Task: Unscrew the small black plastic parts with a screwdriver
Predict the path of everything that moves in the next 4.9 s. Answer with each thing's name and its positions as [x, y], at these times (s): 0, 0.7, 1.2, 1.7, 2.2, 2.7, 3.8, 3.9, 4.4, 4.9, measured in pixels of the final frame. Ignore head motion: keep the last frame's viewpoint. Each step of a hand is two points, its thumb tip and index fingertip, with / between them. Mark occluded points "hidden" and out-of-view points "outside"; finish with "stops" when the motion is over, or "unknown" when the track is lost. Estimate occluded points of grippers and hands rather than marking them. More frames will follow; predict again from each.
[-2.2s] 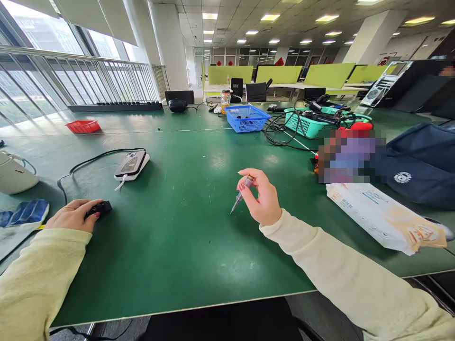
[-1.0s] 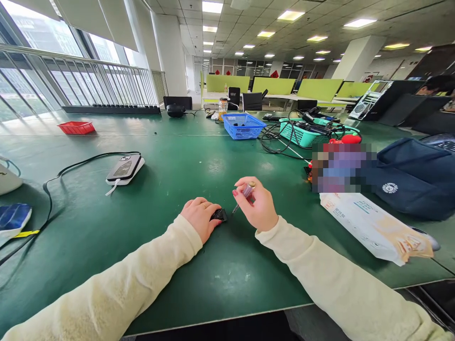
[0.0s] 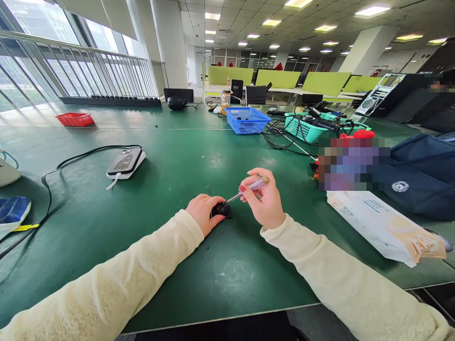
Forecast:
right hand: [242, 185]/[249, 176] [245, 183]/[247, 167] [246, 177]/[248, 160] [245, 175]/[251, 161] [244, 176]/[251, 167] [245, 179]/[252, 163] [241, 179]/[247, 174] [243, 179]/[248, 174] [245, 179]/[249, 174] [247, 177]/[254, 166]

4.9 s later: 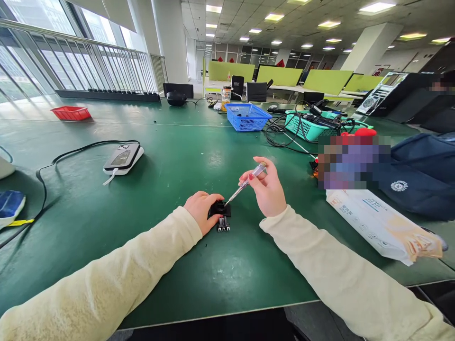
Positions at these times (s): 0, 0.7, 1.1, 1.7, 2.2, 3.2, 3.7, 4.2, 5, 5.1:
clear-handled screwdriver: [246, 183] [232, 192] [236, 188] [245, 187] [236, 191] [239, 188] [237, 186] [226, 193] [245, 188] [250, 186]
left hand: [219, 215]/[223, 201] [218, 215]/[223, 200] [218, 214]/[223, 201] [216, 211]/[220, 199] [216, 211]/[221, 198] [216, 211]/[221, 198] [215, 209]/[221, 197] [215, 211]/[223, 199] [211, 203]/[221, 191] [209, 200]/[218, 188]
right hand: [247, 174]/[254, 163] [236, 191]/[226, 175] [233, 187]/[230, 169] [246, 186]/[248, 166] [240, 189]/[234, 174] [241, 184]/[241, 171] [239, 183]/[240, 169] [230, 195]/[224, 182] [248, 189]/[257, 172] [252, 188]/[265, 171]

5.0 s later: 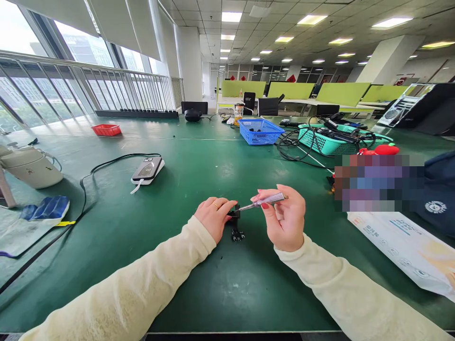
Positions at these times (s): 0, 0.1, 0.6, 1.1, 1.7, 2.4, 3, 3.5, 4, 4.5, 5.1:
small black plastic housing: [233, 215] [232, 215] [231, 218] [231, 222] [228, 219] [112, 217] [113, 220] [116, 217] [117, 215] [114, 215] [114, 216]
left hand: [226, 214]/[236, 203] [224, 211]/[233, 200] [210, 216]/[215, 208] [242, 239]/[242, 218] [228, 226]/[230, 225] [106, 204]/[110, 204] unknown
right hand: [264, 203]/[274, 187] [268, 202]/[282, 187] [268, 197]/[274, 181] [265, 202]/[266, 184] [267, 196]/[270, 179] [266, 197]/[268, 180] [264, 200]/[264, 182] [262, 201]/[261, 184] stops

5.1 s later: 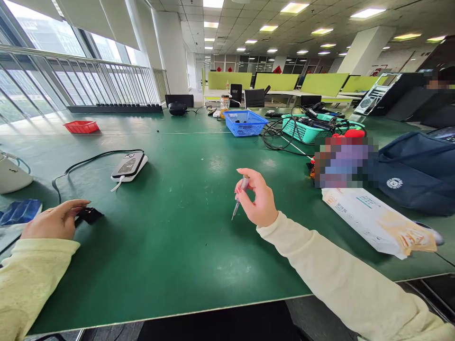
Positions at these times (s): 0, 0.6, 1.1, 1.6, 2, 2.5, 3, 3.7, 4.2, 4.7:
clear-handled screwdriver: [240, 197] [239, 198] [240, 200] [238, 200] [237, 201] stops
small black plastic housing: [90, 215] [90, 215] [91, 215] [91, 215] [94, 214] [95, 217] [93, 213] [95, 216] [100, 214] [157, 220]
right hand: [241, 191]/[237, 174] [240, 191]/[236, 175] [239, 192]/[235, 176] [239, 191]/[234, 176] [236, 193]/[231, 178] [235, 196]/[229, 180] stops

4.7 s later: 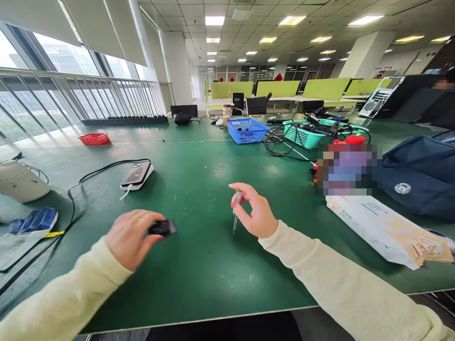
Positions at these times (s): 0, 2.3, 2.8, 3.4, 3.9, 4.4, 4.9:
clear-handled screwdriver: [237, 211] [242, 196] [244, 193] stops
small black plastic housing: [162, 227] [224, 216] stops
left hand: [158, 232]/[162, 223] [224, 213]/[225, 203] [227, 220]/[227, 209] stops
right hand: [236, 203]/[229, 190] [238, 191]/[242, 175] [237, 188]/[243, 179] [242, 179]/[250, 187] stops

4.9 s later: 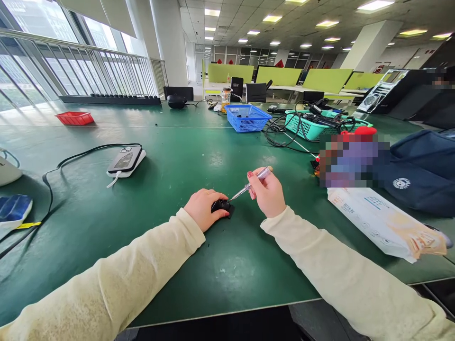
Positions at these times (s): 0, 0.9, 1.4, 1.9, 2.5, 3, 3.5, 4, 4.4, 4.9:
clear-handled screwdriver: [251, 184] [249, 185] [250, 184] [251, 185] [251, 184] [247, 184] [245, 188] stops
right hand: [246, 171]/[253, 182] [245, 173]/[258, 163] [251, 169]/[257, 166] [251, 169]/[258, 167] [253, 169]/[259, 167] [248, 170]/[254, 169] [251, 178]/[252, 174] [254, 182]/[253, 173] stops

